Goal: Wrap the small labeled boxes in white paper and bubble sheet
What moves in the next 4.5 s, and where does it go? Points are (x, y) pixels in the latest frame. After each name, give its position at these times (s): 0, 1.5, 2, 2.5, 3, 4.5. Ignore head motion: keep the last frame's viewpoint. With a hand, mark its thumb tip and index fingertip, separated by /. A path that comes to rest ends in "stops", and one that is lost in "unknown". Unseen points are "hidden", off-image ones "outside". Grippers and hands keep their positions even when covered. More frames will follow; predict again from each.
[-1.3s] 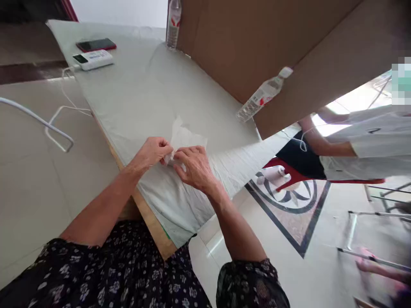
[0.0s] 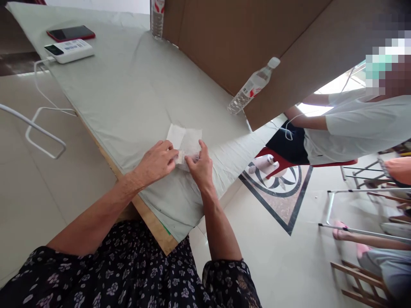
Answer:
thin white wrapping sheet: (185, 144) (179, 142) (178, 142) (179, 144) (176, 164) (173, 157)
small box with red label: (180, 157) hidden hidden hidden (174, 165) (173, 161)
left hand: (170, 158)/(176, 158) (174, 156)/(175, 146) (175, 157)/(180, 148) (175, 157)/(173, 150) (170, 160)/(175, 154) (174, 157)/(173, 139)
right hand: (187, 156)/(198, 141) (187, 155)/(184, 139) (176, 135)/(183, 138) (178, 138)/(178, 140) (174, 172)/(173, 162) (175, 136)/(176, 140)

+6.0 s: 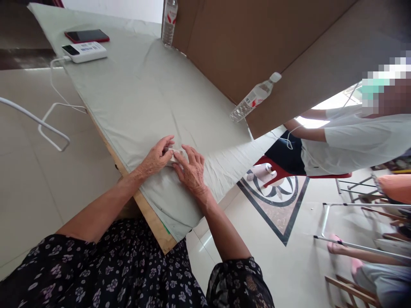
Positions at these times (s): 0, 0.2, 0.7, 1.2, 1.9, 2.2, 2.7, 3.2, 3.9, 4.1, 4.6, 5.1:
thin white wrapping sheet: (175, 157) (174, 158) (174, 155) (174, 156) (179, 149) (181, 153) (181, 150) (181, 149) (185, 146) (186, 146) (178, 142) (179, 142)
left hand: (172, 151)/(174, 136) (170, 149)/(172, 136) (172, 152)/(171, 138) (168, 154)/(169, 135) (173, 160)/(179, 131) (183, 154)/(179, 125) (176, 141)/(174, 140) (175, 138)/(172, 139) (178, 151)/(169, 146) (172, 153)/(168, 155) (154, 138)/(155, 132) (168, 142)/(169, 148)
right hand: (174, 162)/(172, 152) (173, 164)/(175, 152) (171, 165)/(173, 153) (179, 156)/(176, 154) (185, 136)/(181, 139) (192, 119)/(189, 123) (195, 120)/(196, 124) (192, 140)/(191, 145) (197, 137)/(193, 144) (199, 139)/(195, 146) (210, 141)/(211, 136) (189, 162)/(182, 156)

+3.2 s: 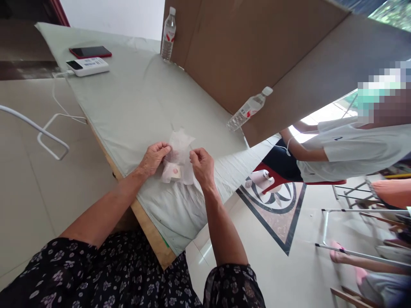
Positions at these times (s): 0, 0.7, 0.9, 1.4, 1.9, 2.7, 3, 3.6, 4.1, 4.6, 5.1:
small box with red label: (173, 171) (176, 169) (178, 166) (178, 166) (178, 166) (215, 164) (215, 163) (215, 163) (215, 163) (213, 163) (174, 161)
left hand: (174, 148)/(170, 149) (177, 160)/(168, 156) (170, 163)/(167, 165) (153, 148)/(154, 143) (167, 153)/(167, 157) (170, 182)/(169, 155) (169, 179)/(169, 153) (173, 169)/(174, 151) (173, 168)/(171, 146) (163, 183)/(166, 160) (162, 185)/(165, 158)
right hand: (190, 150)/(189, 155) (195, 147)/(191, 154) (196, 149)/(193, 155) (207, 151)/(209, 146) (187, 172)/(181, 166) (215, 167)/(222, 158) (172, 174)/(174, 156) (190, 170)/(190, 163) (185, 168)/(187, 160) (209, 168)/(215, 158) (176, 170)/(174, 156)

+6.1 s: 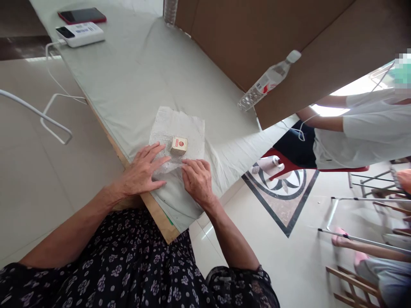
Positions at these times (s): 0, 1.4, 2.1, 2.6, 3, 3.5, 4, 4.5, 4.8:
thin white wrapping sheet: (177, 141) (179, 132) (175, 132) (182, 132) (188, 133) (189, 139) (187, 134) (183, 131) (184, 130)
left hand: (164, 178)/(170, 159) (175, 141)/(172, 141) (155, 140)/(145, 136) (164, 139)/(158, 140) (173, 144)/(178, 142) (177, 148)/(178, 144) (177, 149)/(180, 145) (178, 150)/(181, 141) (177, 149)/(179, 136)
right hand: (184, 168)/(179, 170) (176, 152)/(170, 150) (168, 150)/(169, 149) (168, 150)/(168, 145) (179, 153)/(174, 138) (193, 149)/(205, 142) (188, 146)/(200, 131) (182, 146)/(182, 133) (181, 154)/(173, 133)

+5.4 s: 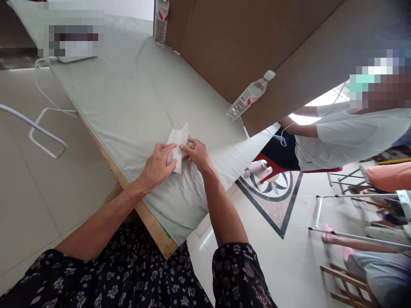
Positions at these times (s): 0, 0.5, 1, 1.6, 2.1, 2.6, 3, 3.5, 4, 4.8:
thin white wrapping sheet: (178, 145) (177, 145) (175, 151) (171, 167) (171, 159) (171, 158) (170, 156) (169, 159) (168, 155) (170, 153)
small box with red label: hidden hidden hidden (171, 168) (170, 161) (171, 163) (171, 161) (168, 161) (168, 155) (170, 153)
left hand: (172, 159)/(177, 145) (173, 161)/(178, 154) (171, 160)/(167, 142) (163, 169)/(171, 155) (173, 167)/(174, 156) (174, 160)/(174, 147) (172, 156)/(169, 141) (168, 149)/(169, 142) (165, 153)/(165, 139) (163, 152)/(161, 135)
right hand: (177, 143)/(184, 139) (176, 139)/(178, 141) (176, 149)/(174, 151) (172, 169)/(169, 160) (175, 159)/(173, 152) (180, 144)/(176, 152) (172, 141)/(174, 143) (173, 156)/(168, 155) (172, 160)/(167, 152) (164, 160)/(171, 139)

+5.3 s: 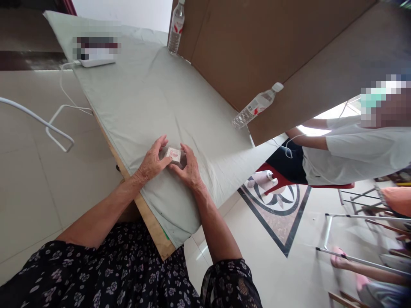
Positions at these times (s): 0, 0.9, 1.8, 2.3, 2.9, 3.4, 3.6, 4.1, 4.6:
thin white wrapping sheet: (174, 155) (173, 155) (177, 153) (179, 150) (185, 149) (184, 146) (176, 150) (187, 143) (178, 144)
left hand: (170, 158)/(167, 136) (169, 157)/(168, 139) (172, 164)/(175, 139) (174, 159)/(175, 145) (176, 156)/(172, 147) (156, 145)/(154, 146) (145, 145)/(146, 142) (179, 146)/(182, 137) (167, 145)/(166, 133)
right hand: (168, 165)/(178, 143) (179, 155)/(176, 153) (187, 125)/(185, 129) (199, 121)/(199, 126) (197, 150)/(196, 156) (199, 144)/(199, 141) (200, 144)/(205, 138) (191, 141)/(188, 137) (190, 151)/(189, 143)

